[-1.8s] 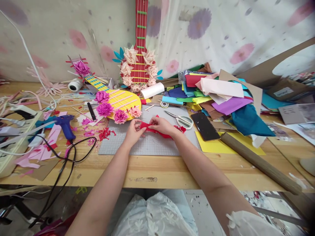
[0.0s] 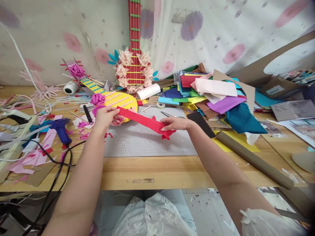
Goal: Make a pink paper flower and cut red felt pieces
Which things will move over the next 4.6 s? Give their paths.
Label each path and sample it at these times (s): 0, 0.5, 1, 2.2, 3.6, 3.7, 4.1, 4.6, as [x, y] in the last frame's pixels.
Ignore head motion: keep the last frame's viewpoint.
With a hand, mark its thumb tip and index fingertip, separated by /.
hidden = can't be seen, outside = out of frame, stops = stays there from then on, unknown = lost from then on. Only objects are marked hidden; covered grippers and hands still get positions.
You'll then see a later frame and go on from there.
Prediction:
red crepe paper strip: [147, 122] [141, 118] [138, 113] [138, 114] [146, 116] [147, 116] [158, 117] [156, 132]
left hand: [122, 110]/[119, 110] [112, 107]/[110, 106] [108, 105]/[106, 104] [102, 107]/[100, 105] [110, 109]/[108, 108] [111, 109]/[109, 108] [124, 113]/[124, 113] [149, 123]/[149, 124]
right hand: [161, 131]/[161, 130] [164, 128]/[163, 125] [170, 123]/[170, 119] [170, 121]/[175, 122] [187, 124]/[183, 120] [189, 121]/[185, 120] [194, 102]/[193, 108] [148, 121]/[148, 119]

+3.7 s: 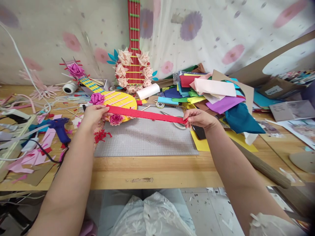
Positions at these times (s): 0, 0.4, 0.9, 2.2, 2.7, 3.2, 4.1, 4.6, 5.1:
red crepe paper strip: [146, 115] [157, 117] [155, 132] [154, 133] [151, 129] [149, 123] [147, 121] stops
left hand: [110, 109]/[108, 108] [124, 113]/[123, 113] [148, 123]/[148, 124] [147, 127]/[150, 125] [149, 119]/[147, 112] [156, 126]/[153, 125] [142, 128]/[141, 131] [142, 129]/[139, 133] [138, 129]/[138, 132]
right hand: [187, 121]/[184, 120] [193, 102]/[192, 108] [147, 121]/[147, 118] [148, 122]/[149, 117] [147, 115]/[150, 117] [153, 107]/[157, 109] [161, 110]/[164, 111] stops

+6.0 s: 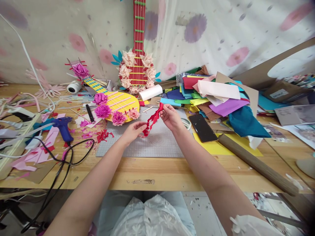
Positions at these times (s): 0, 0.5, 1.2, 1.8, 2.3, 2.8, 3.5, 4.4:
left hand: [148, 125]/[148, 124] [147, 126]/[147, 123] [146, 132]/[144, 125] [146, 132]/[147, 128] [145, 133]/[149, 132] [142, 132]/[146, 130] [143, 132]/[145, 134] [144, 130]/[137, 130]
right hand: [162, 105]/[165, 108] [163, 104]/[166, 107] [165, 103]/[168, 106] [163, 105]/[167, 109] [162, 108]/[166, 111] [162, 107]/[166, 111] [165, 106]/[168, 109] [165, 115]/[165, 116]

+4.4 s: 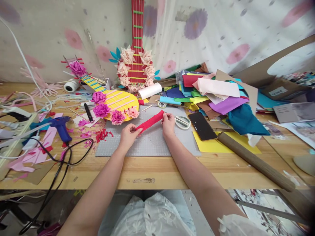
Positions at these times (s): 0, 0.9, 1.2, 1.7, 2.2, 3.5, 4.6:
red crepe paper strip: [150, 123] [151, 127] [151, 127] [149, 125] [138, 121] [139, 139] [133, 139]
white-handled scissors: [180, 121] [180, 121] [180, 121] [180, 121] [180, 121] [180, 121] [170, 114]
left hand: [144, 129]/[136, 129] [147, 138]/[147, 136] [144, 142]/[148, 136] [142, 133]/[143, 130] [133, 114]/[132, 113] [147, 128]/[144, 131] [139, 124]/[136, 127]
right hand: [165, 113]/[165, 115] [161, 115]/[162, 117] [161, 115]/[161, 116] [158, 118]/[158, 120] [146, 127]/[149, 129] [146, 123]/[148, 125] [168, 117]/[170, 115]

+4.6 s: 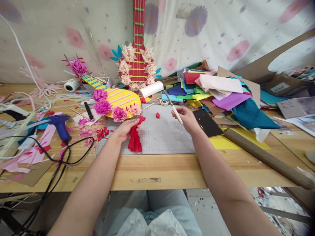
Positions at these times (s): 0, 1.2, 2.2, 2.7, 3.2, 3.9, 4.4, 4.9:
red crepe paper strip: [135, 136] [136, 135] [139, 135] [140, 135] [143, 136] [153, 125] [158, 121] [158, 120]
white-handled scissors: [174, 109] [168, 128] [172, 116] [176, 116] [177, 119] stops
left hand: [142, 120]/[138, 123] [141, 119]/[139, 122] [147, 120]/[141, 125] [147, 119]/[142, 124] [152, 121]/[148, 126] [155, 128]/[154, 130] [155, 130]/[155, 133] [155, 131]/[152, 134]
right hand: [172, 112]/[173, 111] [167, 118]/[165, 135] [172, 112]/[169, 121] [176, 117]/[179, 114] [151, 121]/[152, 124] [161, 111]/[163, 115] [168, 107]/[168, 110] [168, 108]/[169, 110]

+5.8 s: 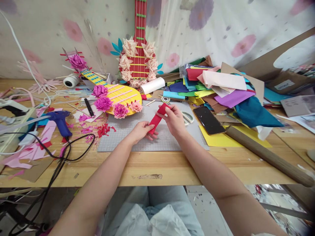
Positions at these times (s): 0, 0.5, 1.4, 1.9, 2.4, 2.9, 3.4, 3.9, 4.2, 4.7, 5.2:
red crepe paper strip: [157, 119] [152, 123] [150, 122] [151, 122] [154, 121] [153, 118] [159, 119] [155, 118] [154, 121] [155, 120] [152, 122]
left hand: [157, 125]/[154, 128] [153, 122]/[154, 126] [149, 119]/[151, 124] [151, 121]/[151, 124] [150, 123]/[152, 125] [150, 121]/[150, 123] [154, 124]/[154, 125] [151, 122]/[153, 123] stops
right hand: [165, 108]/[166, 111] [154, 123]/[152, 126] [152, 124]/[151, 129] [154, 126]/[150, 123] [161, 124]/[154, 116] [168, 114]/[167, 108] [170, 111]/[172, 108] [161, 118]/[158, 113] [162, 121]/[152, 118] [162, 118]/[155, 117] [155, 119]/[150, 122]

